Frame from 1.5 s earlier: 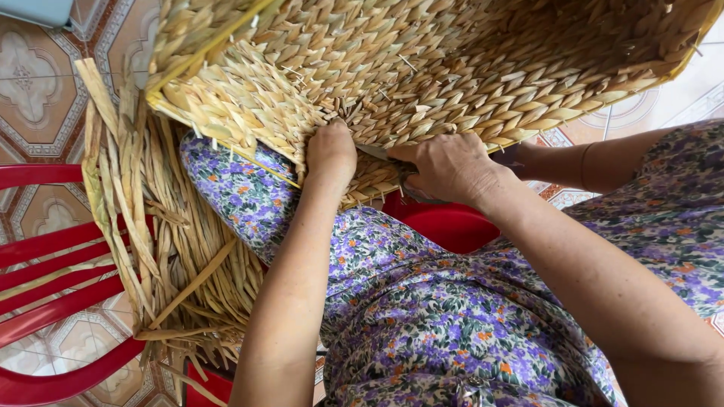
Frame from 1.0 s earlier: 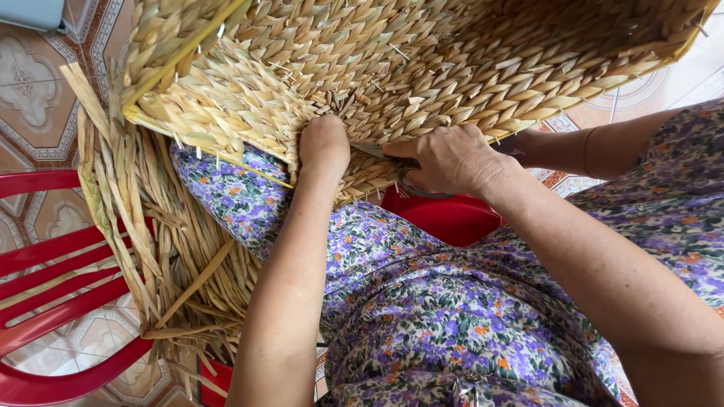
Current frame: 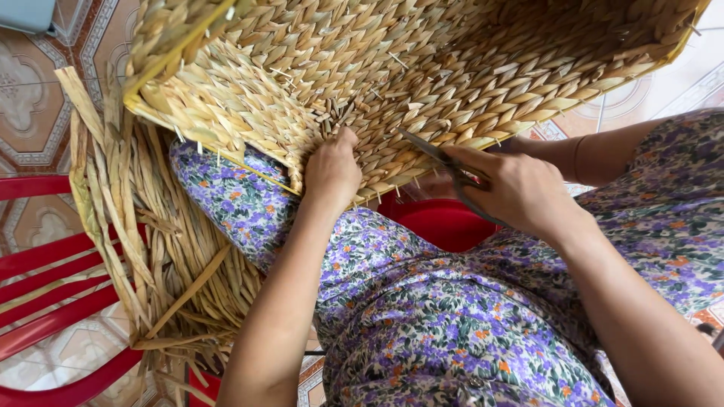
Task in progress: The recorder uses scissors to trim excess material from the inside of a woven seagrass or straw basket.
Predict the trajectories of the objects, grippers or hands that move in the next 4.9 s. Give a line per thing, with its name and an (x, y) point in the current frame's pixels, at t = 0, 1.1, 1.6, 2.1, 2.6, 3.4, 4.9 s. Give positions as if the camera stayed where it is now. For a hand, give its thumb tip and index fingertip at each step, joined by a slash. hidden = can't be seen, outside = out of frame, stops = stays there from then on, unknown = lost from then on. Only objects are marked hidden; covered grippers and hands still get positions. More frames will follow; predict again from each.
metal scissors: (450, 166) (466, 178) (515, 161) (502, 160) (510, 144) (517, 142) (522, 122)
woven straw basket: (390, 66) (394, 66) (376, 70) (377, 73) (381, 69) (373, 62) (376, 56)
left hand: (341, 156)/(348, 143) (381, 168)/(372, 170) (459, 124)/(444, 131) (438, 115)/(432, 121) (447, 109)/(448, 111) (429, 93)/(431, 92) (472, 54)/(468, 55)
right hand: (448, 194)/(448, 153) (481, 222)/(461, 171) (527, 202)/(522, 151) (525, 188)/(509, 150) (519, 177)/(512, 130) (533, 175)/(524, 130) (531, 153)/(529, 113)

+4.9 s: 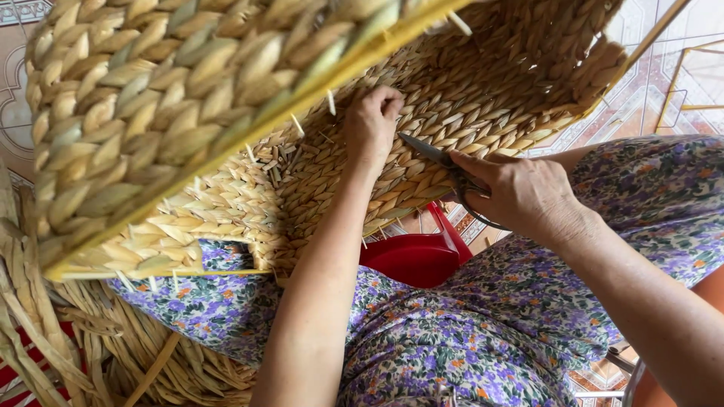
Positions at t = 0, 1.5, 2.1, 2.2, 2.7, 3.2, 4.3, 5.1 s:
metal scissors: (450, 164) (448, 108) (447, 121) (453, 119) (442, 140) (401, 159) (420, 166) (423, 166)
left hand: (397, 99)/(394, 100) (386, 96)/(384, 100) (324, 87)/(329, 87) (313, 108)/(316, 107) (354, 123)/(356, 126) (348, 120)/(351, 124) (362, 150)/(355, 153) (337, 142)/(330, 141)
right hand: (463, 193)/(456, 155) (471, 145)/(458, 98) (461, 149)/(455, 104) (464, 151)/(457, 107) (464, 174)/(444, 128) (414, 186)/(396, 140) (439, 205)/(421, 152) (439, 201)/(423, 156)

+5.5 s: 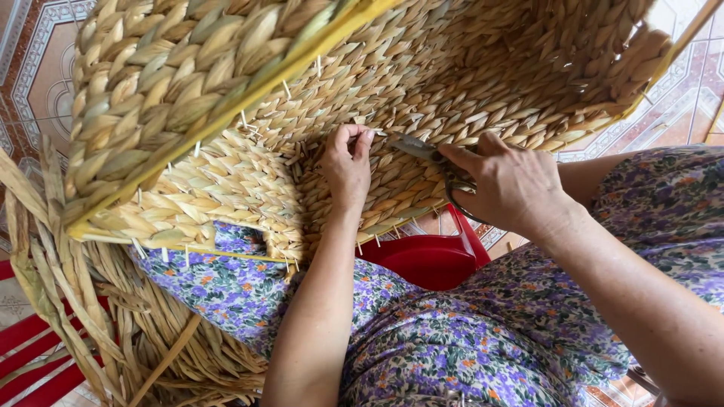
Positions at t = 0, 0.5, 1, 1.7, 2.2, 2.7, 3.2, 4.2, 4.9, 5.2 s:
metal scissors: (439, 158) (440, 159) (450, 159) (440, 148) (431, 140) (449, 153) (447, 147) (459, 153) (452, 155) (450, 157)
left hand: (369, 130)/(363, 135) (350, 117)/(350, 122) (376, 103)/(373, 108) (384, 118)/(380, 120) (384, 119)/(382, 124) (387, 116)/(387, 117) (396, 125)/(404, 121) (315, 129)/(316, 133) (294, 170)/(293, 135) (308, 189)/(310, 194)
right hand: (450, 193)/(442, 143) (455, 200)/(448, 150) (460, 196)/(456, 148) (450, 186)/(444, 135) (453, 154)/(447, 135) (458, 184)/(454, 141) (461, 173)/(461, 144) (465, 193)/(463, 144) (462, 194)/(461, 143) (459, 195)/(458, 148)

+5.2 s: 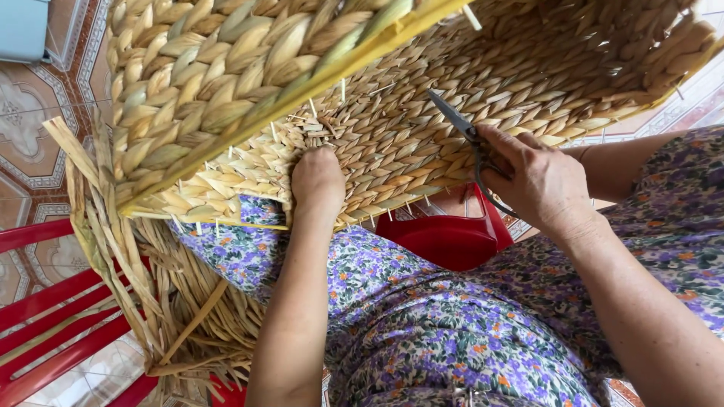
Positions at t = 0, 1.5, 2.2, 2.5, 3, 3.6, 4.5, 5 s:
metal scissors: (473, 136) (376, 183) (449, 188) (449, 197) (642, 150) (613, 155) (645, 48) (548, 98)
woven straw basket: (373, 85) (353, 98) (350, 83) (346, 88) (363, 84) (373, 81) (342, 66) (357, 64)
left hand: (328, 166)/(330, 171) (336, 172)/(340, 172) (344, 180)/(348, 166) (375, 160)/(371, 147) (399, 203)/(446, 163) (392, 207)/(414, 161) (433, 42)/(458, 18) (441, 60)/(451, 25)
right hand: (481, 176)/(482, 125) (398, 202)/(394, 179) (464, 215)/(449, 169) (464, 223)/(447, 177) (628, 190)/(637, 139) (610, 188)/(622, 139) (637, 95)/(692, 38) (546, 132)/(564, 87)

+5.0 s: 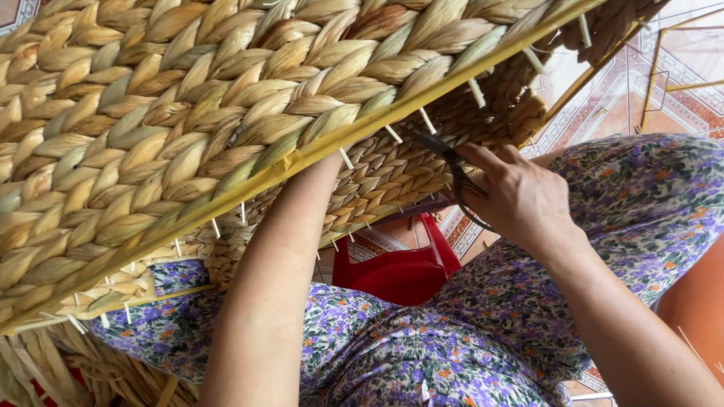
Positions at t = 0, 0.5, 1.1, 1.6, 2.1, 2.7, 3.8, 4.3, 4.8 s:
metal scissors: (452, 159) (431, 148) (472, 172) (490, 180) (476, 181) (509, 204) (487, 149) (485, 155) (565, 228)
woven straw basket: (283, 130) (284, 131) (284, 131) (286, 130) (280, 130) (280, 140) (275, 154) (275, 153) (283, 139)
left hand: (362, 119)/(365, 90) (380, 142)/(372, 113) (409, 136)/(399, 107) (390, 131)/(383, 122) (436, 142)/(428, 144) (384, 105)/(407, 85) (424, 160)/(416, 137) (455, 82)/(443, 61) (433, 137)/(434, 124)
right hand: (455, 190)/(464, 148) (435, 176)/(438, 130) (476, 212)/(482, 163) (490, 218)/(493, 171) (478, 221)/(484, 170) (516, 251)/(521, 197) (493, 141)/(479, 154) (483, 141)/(470, 148) (559, 275)/(578, 221)

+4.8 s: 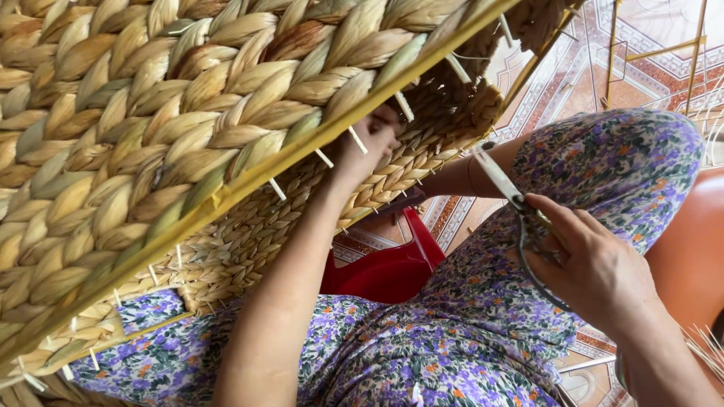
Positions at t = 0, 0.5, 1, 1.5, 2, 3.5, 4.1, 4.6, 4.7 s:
metal scissors: (520, 206) (517, 208) (518, 198) (514, 193) (509, 209) (497, 199) (471, 183) (480, 191) (476, 189)
woven straw basket: (238, 147) (232, 136) (230, 132) (233, 131) (233, 136) (230, 135) (225, 135) (217, 138) (220, 140)
left hand: (391, 130)/(391, 116) (451, 131)/(441, 136) (451, 139)/(441, 142) (456, 138)/(446, 141) (453, 136)/(443, 139) (431, 145)/(427, 146) (433, 143)/(428, 145) (409, 137)/(393, 132) (419, 137)/(406, 130)
right hand: (520, 252)/(532, 198) (541, 226)/(516, 203) (549, 210)/(517, 196) (535, 204)/(510, 190) (506, 259)/(525, 203) (502, 249)/(512, 192) (476, 223)/(485, 172) (483, 231)/(492, 179) (480, 232)/(487, 178)

